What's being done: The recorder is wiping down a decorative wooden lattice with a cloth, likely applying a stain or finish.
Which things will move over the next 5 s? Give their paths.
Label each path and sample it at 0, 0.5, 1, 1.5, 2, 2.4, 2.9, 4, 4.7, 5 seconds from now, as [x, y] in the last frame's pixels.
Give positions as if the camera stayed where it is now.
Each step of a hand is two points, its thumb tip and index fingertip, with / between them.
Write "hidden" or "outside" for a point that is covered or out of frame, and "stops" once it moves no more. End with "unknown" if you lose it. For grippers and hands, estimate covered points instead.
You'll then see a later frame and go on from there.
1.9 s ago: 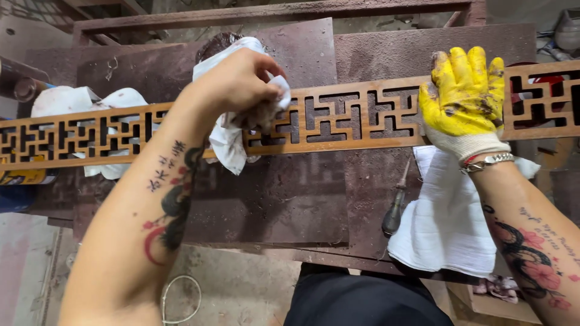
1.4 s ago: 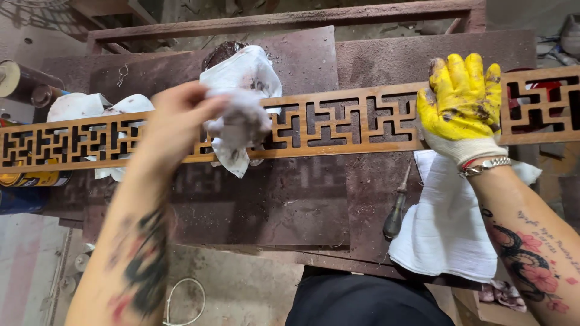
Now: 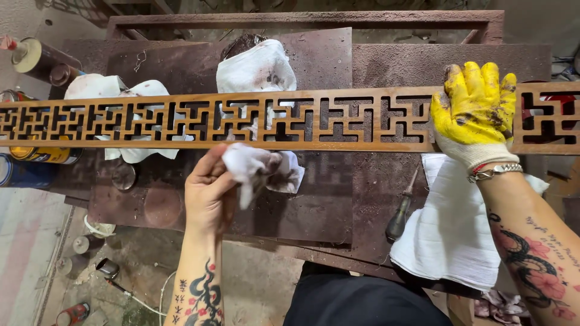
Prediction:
stained white wiping cloth: [260, 169] [222, 162] [284, 132] [288, 128] [288, 128] [286, 132] [287, 127] [285, 137] stops
left hand: [235, 174]/[223, 146] [183, 132]/[189, 117] [309, 109]/[297, 108] [311, 110]/[307, 113] [306, 108]/[301, 111] [303, 110]/[296, 117] [304, 111]/[297, 111] [299, 120]/[291, 120] [298, 119]/[294, 123] [291, 121]/[289, 122]

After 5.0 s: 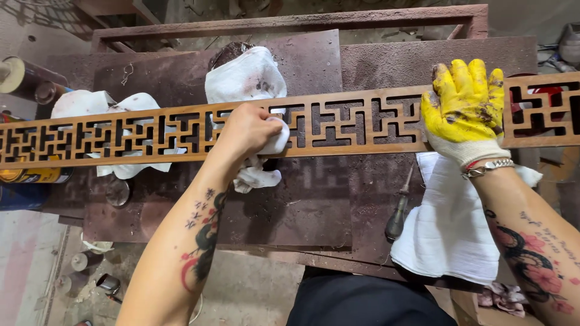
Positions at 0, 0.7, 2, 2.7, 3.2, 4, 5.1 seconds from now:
stained white wiping cloth: [270, 145] [272, 138] [276, 131] [274, 140] [274, 142] [272, 129] [273, 139]
left hand: [278, 125]/[276, 126] [274, 120]/[269, 134] [274, 110]/[265, 123] [277, 122]/[266, 133] [273, 121]/[267, 133] [268, 110]/[262, 124] [267, 118]/[267, 128]
right hand: [425, 97]/[436, 73] [425, 96]/[436, 70] [420, 100]/[429, 75] [416, 102]/[430, 72] [411, 102]/[425, 73] [412, 100]/[421, 76] [421, 102]/[427, 84]

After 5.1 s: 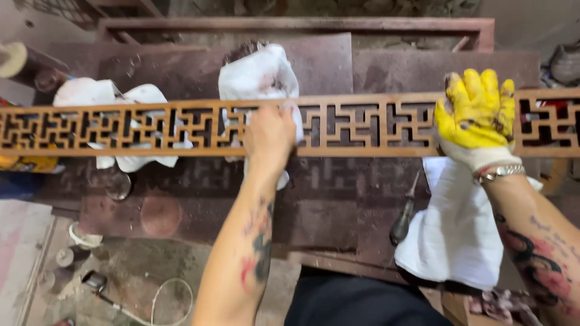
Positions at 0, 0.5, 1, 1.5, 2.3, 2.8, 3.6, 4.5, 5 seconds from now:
stained white wiping cloth: [294, 131] [298, 137] [282, 150] [281, 141] [283, 147] [285, 158] [266, 124] [258, 125] [277, 143]
left hand: [289, 110]/[286, 120] [293, 116]/[288, 136] [278, 126]/[275, 146] [273, 118]/[272, 139] [282, 131]/[272, 148] [279, 140]/[272, 162] [283, 99]/[278, 103] [282, 98]/[278, 103] [281, 124]/[275, 141]
right hand: [443, 103]/[450, 85] [442, 102]/[450, 80] stops

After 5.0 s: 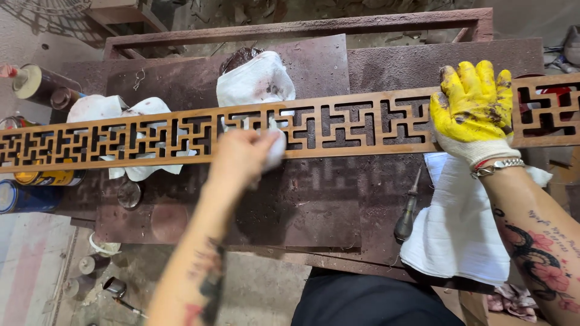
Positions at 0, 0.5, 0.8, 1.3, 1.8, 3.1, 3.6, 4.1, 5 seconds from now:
stained white wiping cloth: [273, 149] [287, 155] [290, 152] [274, 171] [272, 223] [315, 189] [342, 186] [392, 166] [457, 203]
left hand: [276, 131]/[271, 148] [286, 121]/[277, 147] [288, 127]/[277, 157] [272, 156]/[264, 178] [283, 215]/[278, 227] [290, 146]/[309, 169] [324, 145]/[343, 171] [380, 136]/[397, 166] [489, 140]/[497, 179]
right hand: [436, 98]/[446, 76] [433, 98]/[444, 73] [435, 98]/[444, 74] [437, 96]/[447, 75] [548, 61]/[520, 49] [526, 99]/[543, 66] [532, 96]/[550, 64] [536, 91]/[563, 52] [544, 95]/[577, 54]

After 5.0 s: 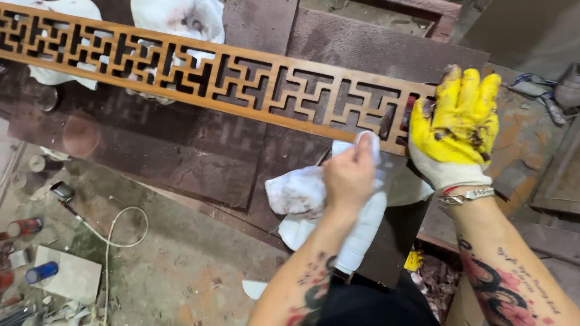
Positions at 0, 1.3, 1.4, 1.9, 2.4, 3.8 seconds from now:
stained white wiping cloth: [313, 186] [232, 120] [230, 111] [253, 97] [246, 95] [216, 76]
left hand: [356, 134]/[356, 174] [271, 94]/[239, 91] [278, 87]/[244, 80] [286, 59]/[257, 52] [277, 54]/[245, 35] [212, 103]/[225, 64]
right hand: [420, 105]/[455, 70] [428, 97]/[455, 61] [426, 99]/[453, 64] [422, 101]/[446, 64] [421, 102]/[450, 66] [420, 109]/[444, 74]

